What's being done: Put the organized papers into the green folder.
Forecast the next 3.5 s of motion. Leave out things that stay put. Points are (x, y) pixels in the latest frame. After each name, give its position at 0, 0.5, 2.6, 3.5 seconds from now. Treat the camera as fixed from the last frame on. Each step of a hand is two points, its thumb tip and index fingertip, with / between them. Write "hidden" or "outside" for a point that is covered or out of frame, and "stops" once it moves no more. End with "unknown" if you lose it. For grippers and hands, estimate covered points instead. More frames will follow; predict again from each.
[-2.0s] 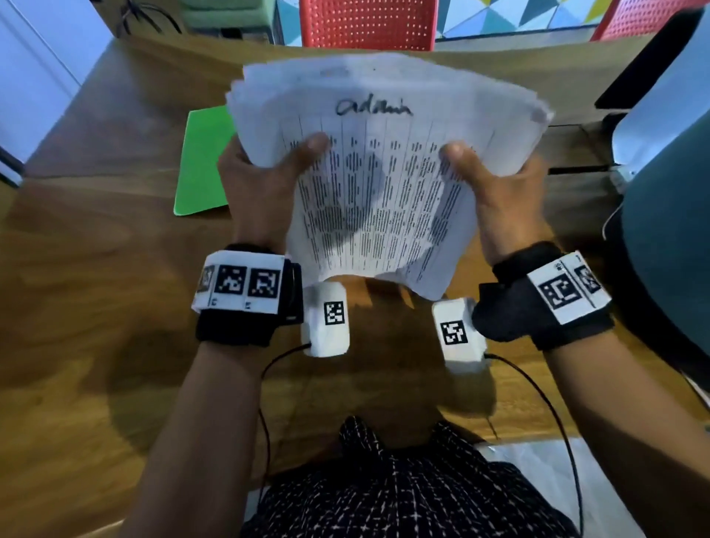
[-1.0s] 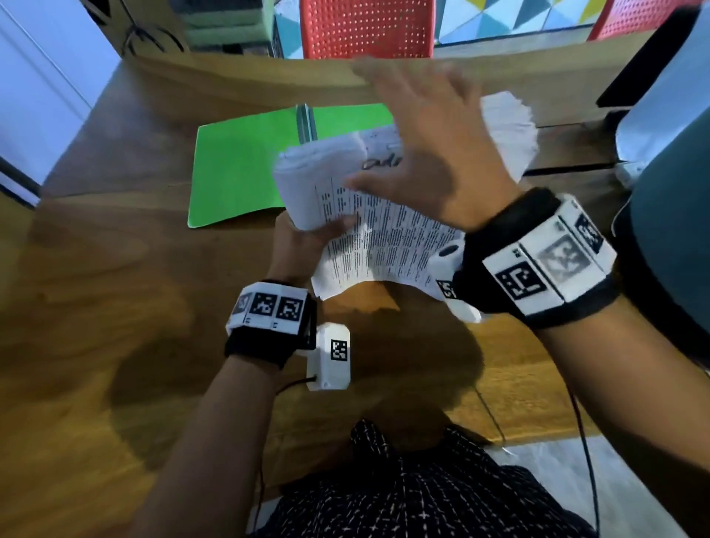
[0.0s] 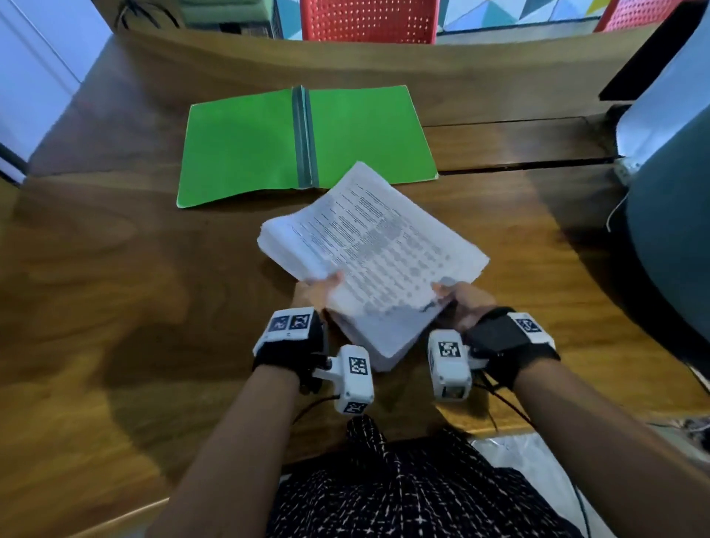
stack of printed papers: (375, 253) (412, 147) (418, 240) (462, 246)
left hand: (335, 267)/(329, 287) (344, 198)/(328, 171) (363, 265)/(363, 269) (405, 256)/(389, 250)
right hand: (428, 292)/(424, 296) (445, 178)/(459, 156) (483, 247)/(484, 260) (505, 243)/(516, 244)

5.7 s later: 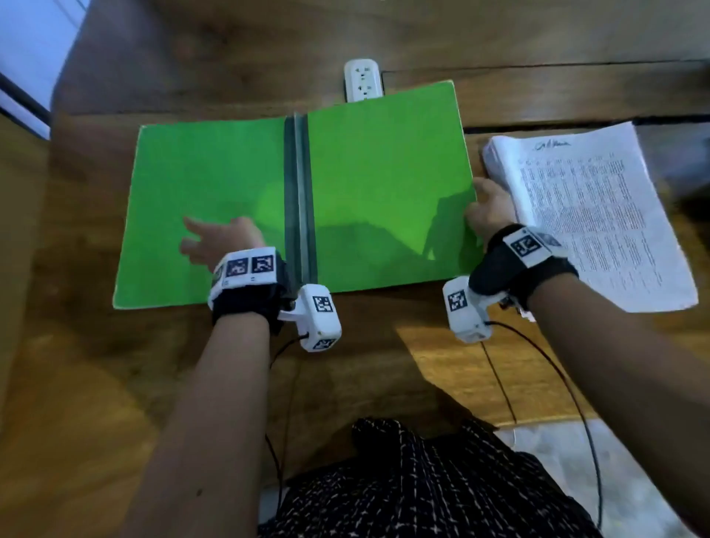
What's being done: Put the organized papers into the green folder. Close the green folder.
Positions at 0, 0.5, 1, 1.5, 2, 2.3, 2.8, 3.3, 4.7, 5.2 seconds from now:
stack of printed papers: (588, 216) (588, 216) (588, 216) (591, 219) (610, 160) (529, 138) (397, 229) (384, 240) (394, 241) hidden
green folder: (300, 200) (303, 253) (283, 257) (283, 257) (283, 257) (283, 257) (283, 257) (283, 257) (331, 219) (393, 233)
left hand: (231, 239)/(187, 224) (335, 250)/(312, 222) (414, 204)/(418, 209) (540, 210)/(490, 212) (516, 184)/(496, 192) (424, 130)/(397, 135) (328, 229)/(318, 223) (318, 240)/(305, 227) (283, 193)/(300, 213) (370, 249)/(302, 233)
right hand: (473, 211)/(474, 178) (465, 272)/(466, 243) (579, 171)/(573, 175) (644, 223)/(645, 240) (662, 134)/(659, 136) (581, 134)/(574, 125) (449, 227)/(461, 214) (454, 240)/(456, 224) (407, 263)/(443, 223) (471, 204)/(460, 225)

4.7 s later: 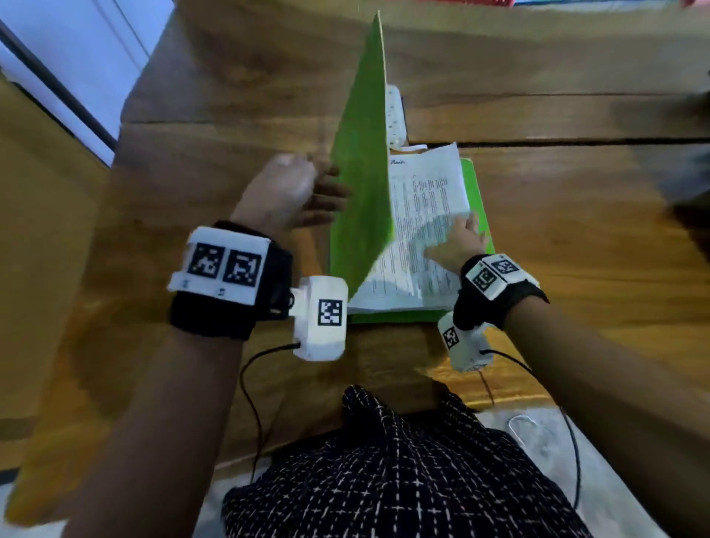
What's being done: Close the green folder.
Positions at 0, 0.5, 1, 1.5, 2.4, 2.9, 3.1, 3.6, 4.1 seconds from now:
green folder: (362, 200) (412, 224) (415, 228) (415, 228) (411, 239) (377, 177) (358, 118) (307, 66) (304, 108)
left hand: (326, 169)/(340, 184) (392, 235)/(331, 221) (403, 246)/(338, 212) (399, 252)/(339, 205) (387, 202)/(348, 221) (341, 156)/(301, 188) (313, 108)/(298, 167) (265, 82)/(236, 106) (267, 118)/(243, 136)
right hand: (425, 248)/(457, 216) (483, 193)/(473, 219) (487, 245)/(491, 247) (482, 226)/(488, 219) (467, 197)/(473, 199) (451, 139)/(445, 160) (431, 72)/(436, 89) (372, 53)/(380, 41) (350, 134)/(356, 105)

